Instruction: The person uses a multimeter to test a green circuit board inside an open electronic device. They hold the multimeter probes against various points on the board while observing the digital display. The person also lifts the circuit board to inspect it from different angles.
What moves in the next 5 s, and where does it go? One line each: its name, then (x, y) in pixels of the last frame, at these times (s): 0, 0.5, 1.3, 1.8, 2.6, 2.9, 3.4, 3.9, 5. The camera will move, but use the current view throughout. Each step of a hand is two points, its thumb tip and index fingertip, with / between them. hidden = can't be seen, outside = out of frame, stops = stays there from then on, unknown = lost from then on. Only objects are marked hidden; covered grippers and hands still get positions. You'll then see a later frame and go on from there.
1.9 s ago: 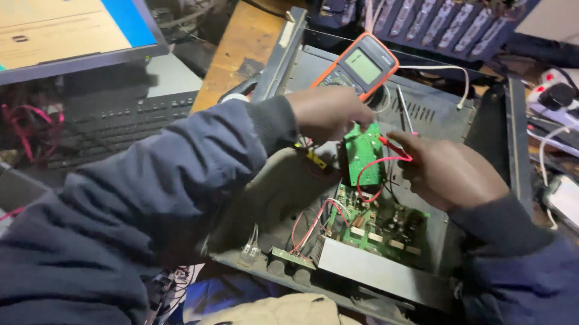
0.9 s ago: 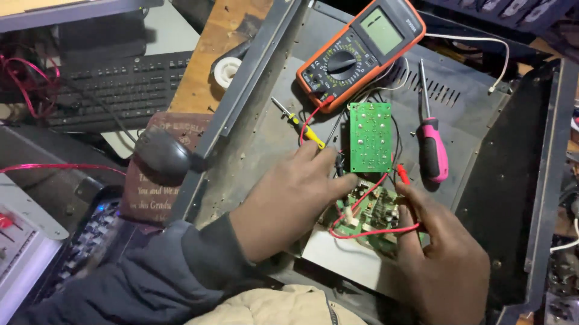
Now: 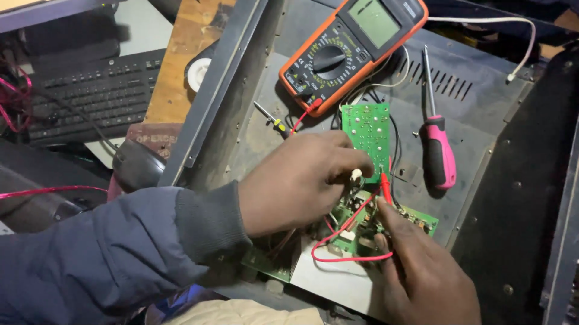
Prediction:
red multimeter probe: (386, 190) (373, 189) (361, 184) (360, 184) (360, 184) (360, 184) (360, 184) (365, 182) (367, 194)
black multimeter probe: (357, 172) (342, 166) (330, 167) (329, 164) (329, 160) (327, 161) (329, 160) (333, 158) (329, 158)
left hand: (333, 182)/(366, 176) (317, 171)/(353, 173) (299, 178)/(325, 170) (305, 176)/(312, 171) (303, 163)/(331, 152) (307, 164)/(323, 155) (301, 166)/(320, 160) (298, 170)/(316, 162) (303, 168)/(318, 175)
right hand: (381, 243)/(381, 201) (381, 249)/(370, 202) (361, 252)/(360, 199) (361, 253)/(360, 201) (362, 253)/(360, 200) (362, 251)/(359, 198) (365, 249)/(357, 197) (362, 247)/(361, 196) (370, 258)/(357, 208)

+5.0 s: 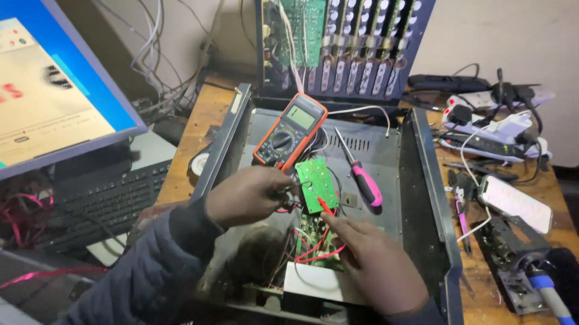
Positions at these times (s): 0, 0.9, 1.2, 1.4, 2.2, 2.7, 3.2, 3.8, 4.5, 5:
red multimeter probe: (326, 208) (321, 217) (320, 220) (320, 219) (340, 205) (356, 181) (329, 169) (338, 169) stops
black multimeter probe: (295, 187) (299, 201) (298, 204) (299, 202) (281, 179) (297, 162) (301, 163) (307, 159) stops
left hand: (280, 197)/(291, 199) (286, 220)/(278, 221) (287, 218)/(280, 218) (287, 218)/(280, 219) (256, 194)/(276, 198) (292, 163)/(309, 175) (283, 163)/(308, 169) (279, 167)/(311, 164) stops
right hand: (344, 257)/(322, 217) (334, 262)/(319, 227) (336, 261)/(319, 226) (340, 261)/(319, 226) (357, 233)/(341, 208) (360, 193)/(361, 187) (350, 191)/(326, 169) (358, 195)/(339, 171) (380, 196)/(339, 169) (385, 200)/(336, 167)

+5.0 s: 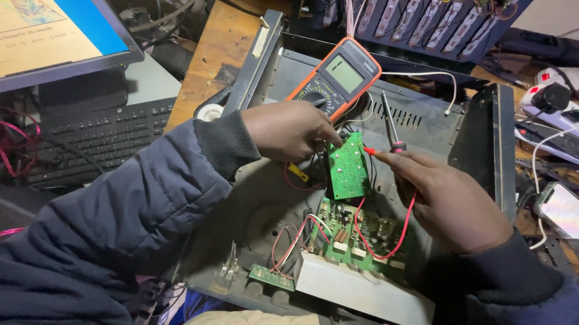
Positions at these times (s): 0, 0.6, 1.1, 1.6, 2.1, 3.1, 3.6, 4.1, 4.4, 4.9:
red multimeter probe: (373, 153) (372, 152) (372, 153) (372, 152) (374, 150) (376, 152) (375, 152) (374, 153) (374, 153) (377, 165)
black multimeter probe: (340, 138) (345, 144) (344, 144) (344, 143) (346, 145) (345, 142) (346, 143) (345, 144) (344, 146) (344, 152)
left hand: (306, 144)/(341, 143) (307, 151)/(345, 152) (306, 150)/(345, 153) (306, 150)/(346, 153) (308, 150)/(348, 156) (308, 151)/(347, 149) (311, 151)/(347, 153) (307, 154)/(345, 154) (311, 154)/(346, 156) (305, 150)/(343, 162)
right hand: (426, 204)/(373, 152) (424, 200)/(374, 152) (427, 205)/(374, 153) (430, 204)/(374, 152) (426, 199)/(376, 152) (429, 203)/(377, 153) (428, 200)/(374, 152) (431, 202)/(374, 152) (426, 199)/(373, 151) (416, 191)/(383, 165)

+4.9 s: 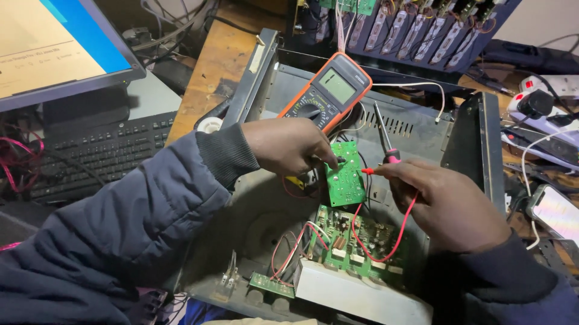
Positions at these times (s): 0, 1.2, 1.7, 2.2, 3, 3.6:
left hand: (301, 159)/(338, 170) (305, 167)/(340, 175) (306, 169)/(340, 175) (303, 167)/(340, 175) (307, 168)/(340, 175) (309, 170)/(341, 175)
right hand: (409, 196)/(376, 172) (412, 198)/(369, 174) (417, 204)/(368, 176) (423, 205)/(369, 175) stops

